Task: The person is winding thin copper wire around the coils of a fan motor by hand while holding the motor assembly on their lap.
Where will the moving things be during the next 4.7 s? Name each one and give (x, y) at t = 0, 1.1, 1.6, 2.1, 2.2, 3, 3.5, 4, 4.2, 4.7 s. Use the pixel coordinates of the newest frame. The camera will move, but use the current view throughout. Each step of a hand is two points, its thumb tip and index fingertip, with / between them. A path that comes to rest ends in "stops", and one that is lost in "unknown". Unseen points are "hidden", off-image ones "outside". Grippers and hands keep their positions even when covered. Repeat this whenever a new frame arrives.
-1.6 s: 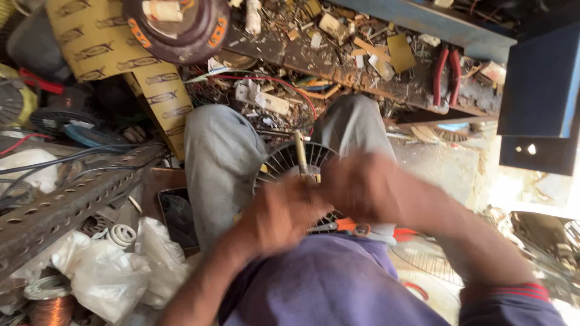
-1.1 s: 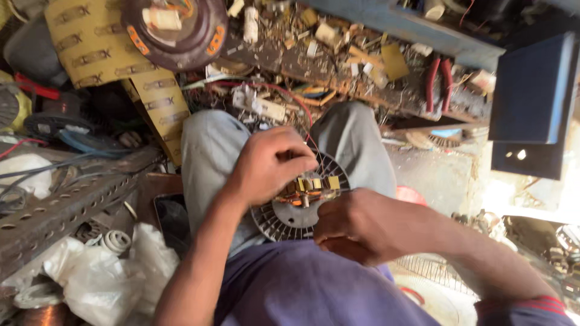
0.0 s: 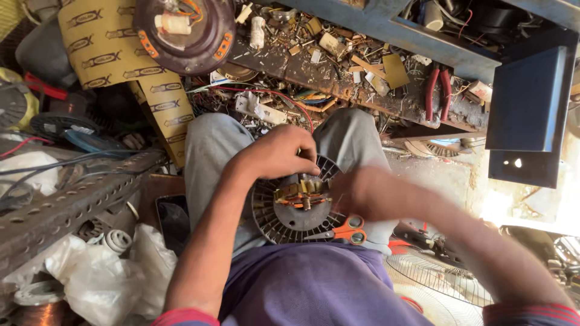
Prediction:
fan motor stator with shaft and copper coils: (304, 193) (305, 198) (318, 194) (312, 187) (311, 188) (307, 192) (307, 195) (318, 187) (310, 191) (307, 196)
thin copper wire: (324, 184) (336, 167) (320, 164) (310, 170) (326, 153) (321, 188) (331, 180) (334, 149) (319, 188) (331, 180)
left hand: (319, 172)/(310, 162) (320, 163)/(311, 157) (315, 177)/(307, 179) (308, 193)/(303, 192) (317, 166)/(309, 163) (316, 179)/(311, 171) (327, 173)/(317, 163) (325, 170)/(317, 167) (314, 171)/(309, 166) (328, 165)/(318, 158)
right hand: (341, 211)/(333, 205) (341, 161)/(335, 157) (326, 155)/(324, 152) (317, 157)/(311, 156) (332, 149)/(330, 147) (343, 230)/(334, 224) (351, 184)/(339, 179) (342, 153)/(336, 148) (345, 225)/(334, 222) (349, 178)/(341, 173)

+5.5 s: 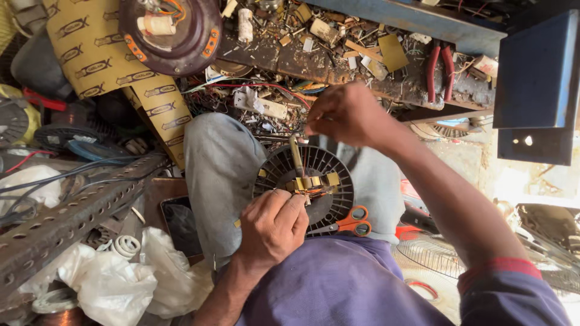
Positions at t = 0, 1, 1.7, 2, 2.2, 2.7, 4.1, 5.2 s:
fan motor stator with shaft and copper coils: (309, 185) (305, 190) (309, 189) (312, 186) (317, 185) (319, 184) (300, 175) (310, 179)
thin copper wire: (305, 160) (326, 178) (320, 184) (306, 163) (324, 163) (335, 179) (321, 177) (322, 176)
left hand: (301, 201)/(303, 196) (319, 171)/(309, 160) (314, 174)/(311, 169) (300, 196)/(295, 193) (307, 194)/(301, 181) (306, 185)/(304, 181) (312, 193)/(308, 188) (317, 166)/(311, 159)
right hand: (312, 127)/(312, 125) (349, 182)/(341, 173) (343, 231)/(337, 226) (312, 141)/(305, 137) (337, 145)/(339, 126) (339, 194)/(343, 183) (338, 198)/(327, 188) (342, 219)/(335, 215)

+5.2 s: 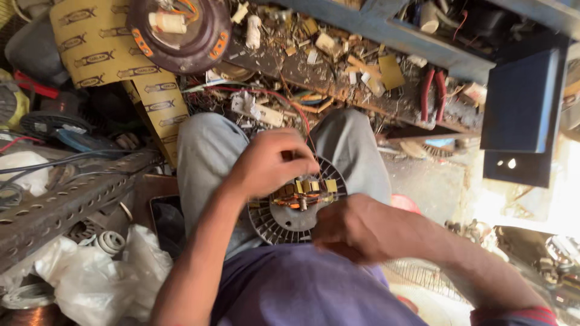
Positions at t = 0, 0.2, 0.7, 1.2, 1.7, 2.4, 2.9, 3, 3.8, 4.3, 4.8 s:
thin copper wire: (317, 188) (300, 185) (317, 189) (316, 189) (323, 180) (319, 190) (323, 180) (318, 190) (309, 168) (315, 189) (316, 189)
left hand: (314, 178)/(307, 171) (310, 203)/(304, 194) (311, 199)/(310, 189) (312, 172)/(308, 166) (322, 172)/(312, 161) (316, 175)/(309, 169) (316, 172)/(311, 163) (312, 177)/(309, 169) (314, 196)/(303, 193) (313, 201)/(313, 197) (314, 178)/(317, 171)
right hand: (334, 233)/(328, 229) (315, 176)/(306, 172) (329, 216)/(317, 208) (333, 231)/(322, 228) (343, 185)/(337, 183) (340, 223)/(326, 219) (357, 192)/(338, 190) (344, 230)/(325, 224) (324, 160)/(313, 158) (329, 196)/(319, 191) (339, 223)/(328, 220)

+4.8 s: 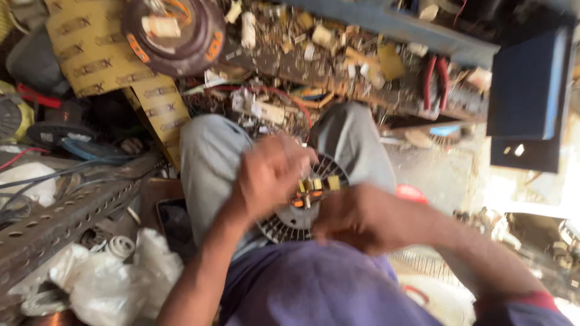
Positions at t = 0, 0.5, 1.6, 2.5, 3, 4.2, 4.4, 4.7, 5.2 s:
fan motor stator with shaft and copper coils: (311, 189) (308, 189) (308, 194) (303, 180) (314, 168) (315, 191) (305, 193) (309, 195) (311, 188)
thin copper wire: (315, 188) (325, 185) (338, 165) (330, 132) (313, 143) (326, 158) (326, 188) (308, 190) (317, 197)
left hand: (313, 178)/(315, 171) (320, 173)/(314, 164) (324, 156)/(313, 149) (316, 206)/(316, 200) (315, 182)/(311, 168) (319, 165)/(314, 162) (319, 171)/(311, 164) (316, 215)/(314, 212) (313, 185)/(312, 178)
right hand: (339, 222)/(329, 219) (345, 215)/(335, 211) (349, 160)/(347, 155) (333, 197)/(326, 191) (338, 146)/(338, 124) (330, 163)/(323, 158) (352, 207)/(340, 204) (326, 184)/(316, 173) (337, 226)/(324, 222)

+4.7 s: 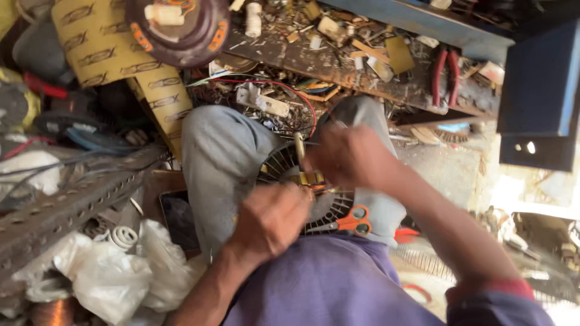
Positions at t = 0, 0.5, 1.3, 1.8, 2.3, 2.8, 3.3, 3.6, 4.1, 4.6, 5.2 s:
fan motor stator with shaft and copper coils: (308, 182) (310, 175) (318, 178) (315, 174) (309, 170) (311, 177) (309, 176) (321, 169) (317, 172) (310, 178) (315, 175)
thin copper wire: (306, 177) (316, 184) (311, 158) (311, 163) (326, 177) (321, 173) (330, 169) (318, 156) (330, 186) (325, 177) (330, 176)
left hand: (315, 203)/(312, 200) (311, 171)/(311, 164) (318, 172)/(312, 169) (317, 193)/(315, 191) (318, 181)/(316, 177) (319, 167)/(314, 157) (325, 162)/(317, 153) (323, 185)/(320, 183) (320, 182)/(313, 179) (320, 159)/(314, 152) (326, 156)/(320, 150)
right hand: (326, 171)/(316, 160) (337, 215)/(323, 210) (317, 137)/(310, 131) (325, 157)/(318, 152) (337, 196)/(333, 192) (347, 219)/(343, 215) (357, 188)/(341, 183) (323, 147)/(316, 141) (348, 212)/(340, 203) (347, 211)/(332, 205) (348, 209)/(336, 206)

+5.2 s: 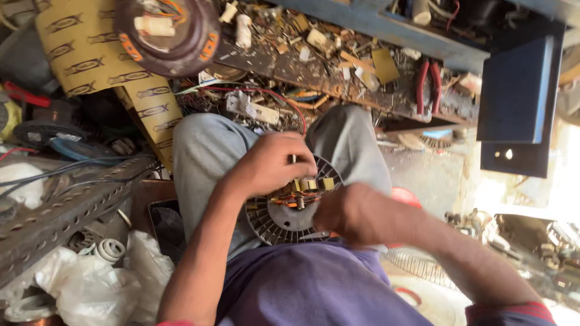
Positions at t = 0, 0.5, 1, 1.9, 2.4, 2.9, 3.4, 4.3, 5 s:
thin copper wire: (316, 191) (323, 174) (323, 144) (313, 194) (314, 183) (317, 180) (322, 146) (316, 191) (303, 175)
left hand: (312, 172)/(307, 166) (319, 163)/(310, 156) (310, 162)/(300, 160) (313, 196)/(309, 192) (312, 178)/(308, 170) (312, 173)/(305, 164) (313, 157)/(302, 153) (310, 202)/(308, 197) (317, 206)/(315, 201)
right hand: (334, 223)/(322, 221) (341, 170)/(338, 166) (326, 150)/(322, 146) (332, 211)/(323, 211) (335, 228)/(328, 227) (344, 185)/(336, 179) (325, 151)/(320, 147) (328, 200)/(318, 196) (315, 169)/(307, 165)

